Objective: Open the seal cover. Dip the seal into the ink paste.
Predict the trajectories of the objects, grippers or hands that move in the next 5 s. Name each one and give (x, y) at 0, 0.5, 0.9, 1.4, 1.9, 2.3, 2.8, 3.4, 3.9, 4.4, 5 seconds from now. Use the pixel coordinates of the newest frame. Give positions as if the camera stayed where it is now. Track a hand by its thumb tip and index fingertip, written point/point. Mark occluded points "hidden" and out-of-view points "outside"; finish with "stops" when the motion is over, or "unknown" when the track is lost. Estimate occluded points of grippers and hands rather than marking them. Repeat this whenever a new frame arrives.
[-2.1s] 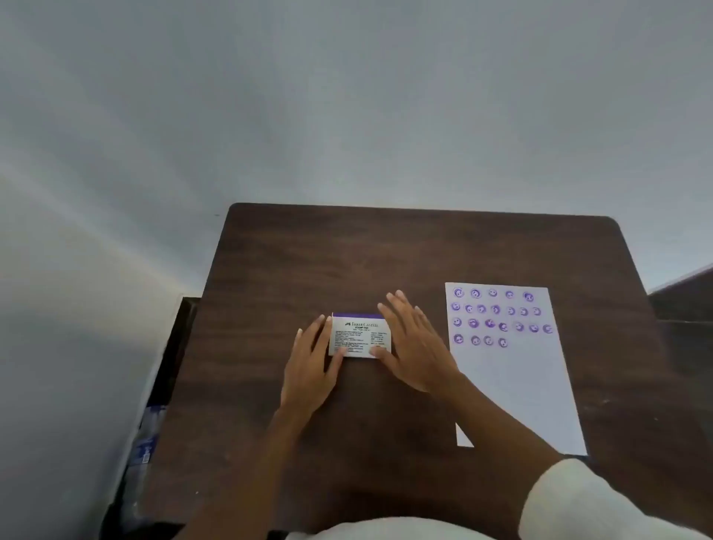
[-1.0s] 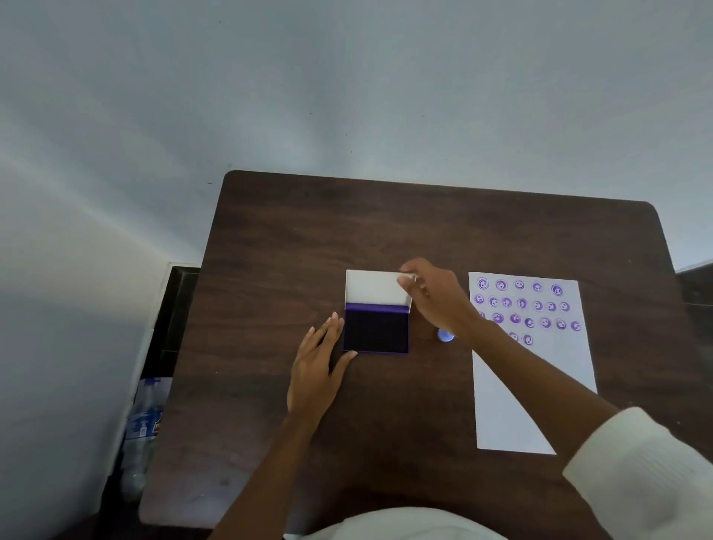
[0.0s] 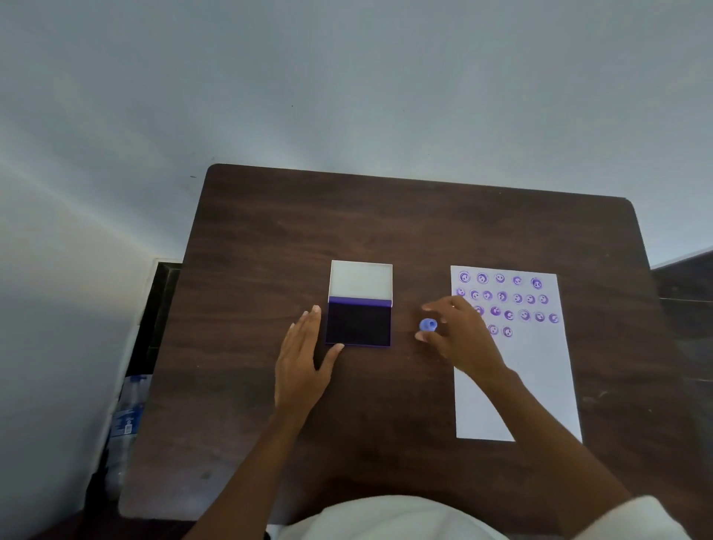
small blue seal stamp: (429, 325) (436, 327) (441, 336) (459, 336) (482, 343) (476, 340) (460, 334) (386, 333) (382, 337) stops
left hand: (338, 342)/(316, 308) (422, 332)/(415, 314) (427, 342)/(421, 325) (431, 340)/(426, 326) (444, 331)/(436, 318) (436, 340)/(428, 324) (363, 301)/(366, 296) (344, 341)/(317, 302) (357, 351)/(328, 307) stops
right hand: (420, 329)/(427, 312) (434, 324)/(430, 320) (441, 335)/(436, 328) (458, 338)/(456, 327) (483, 348)/(480, 340) (480, 346)/(478, 335) (467, 337)/(459, 325) (381, 337)/(383, 326) (379, 351)/(377, 332) stops

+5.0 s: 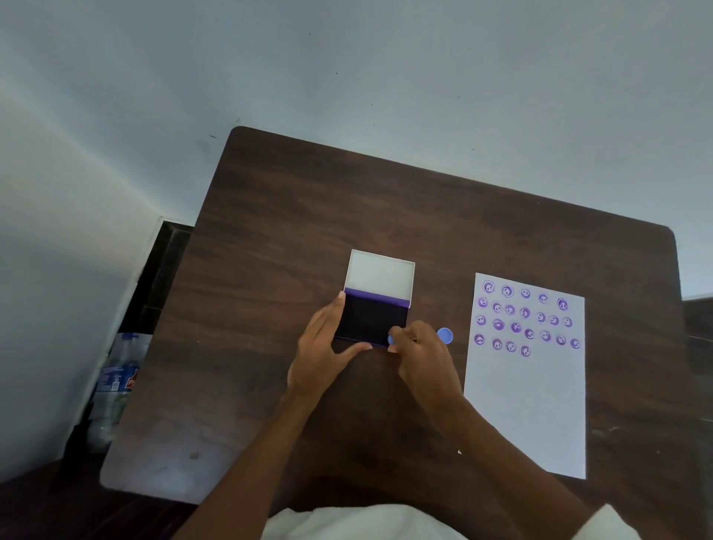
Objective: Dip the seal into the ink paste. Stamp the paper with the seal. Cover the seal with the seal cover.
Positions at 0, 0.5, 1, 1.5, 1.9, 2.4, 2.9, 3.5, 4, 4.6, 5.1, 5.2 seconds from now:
small blue seal stamp: (393, 338) (391, 339) (468, 351) (566, 362) (551, 355) (543, 355) (543, 355) (584, 357) (570, 367) (459, 336) (452, 334) (451, 333)
left hand: (366, 347)/(340, 297) (368, 348)/(340, 299) (372, 350)/(344, 300) (471, 402)/(472, 380) (474, 411)/(465, 381) (474, 412)/(466, 380) (475, 413)/(464, 386) (476, 411)/(467, 383) (452, 363)/(448, 340) (429, 357)/(424, 315) stops
right hand: (391, 358)/(389, 338) (392, 358)/(389, 336) (464, 349)/(464, 348) (562, 364)/(571, 353) (546, 359)/(554, 347) (542, 357)/(547, 353) (532, 361)/(542, 350) (575, 360)/(582, 351) (569, 367)/(574, 356) (463, 337)/(465, 329) (451, 338)/(455, 328) (451, 338)/(454, 328)

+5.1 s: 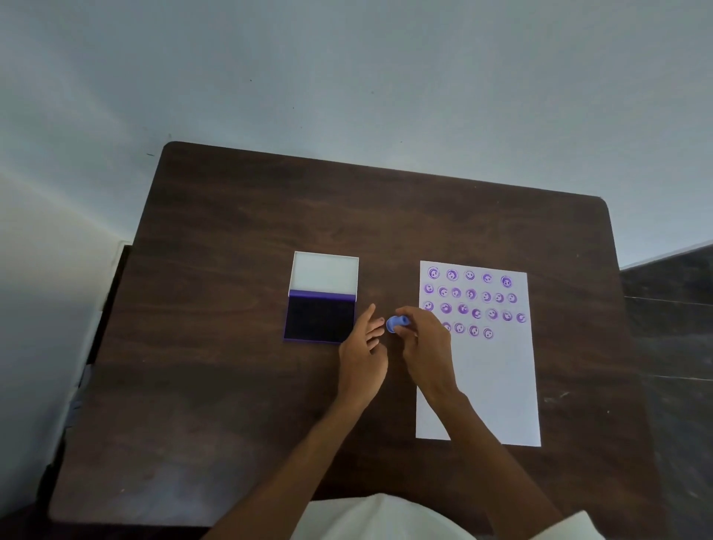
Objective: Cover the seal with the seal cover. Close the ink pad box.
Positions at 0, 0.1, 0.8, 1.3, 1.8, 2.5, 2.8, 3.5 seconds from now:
purple ink pad box with white lid: (323, 297) (323, 297) (323, 297) (323, 297) (323, 297) (323, 298) (323, 299) (322, 320)
left hand: (381, 342)/(370, 306) (381, 343)/(370, 305) (383, 335)/(371, 303) (385, 335)/(375, 303) (290, 343)/(293, 319) (279, 278)/(272, 262) (271, 274)/(264, 256) (280, 321)/(274, 299)
right hand: (399, 326)/(403, 316) (398, 326)/(402, 316) (395, 334)/(400, 321) (389, 332)/(394, 317) (407, 331)/(416, 309) (352, 287)/(363, 271) (363, 298)/(371, 274) (354, 356)/(360, 325)

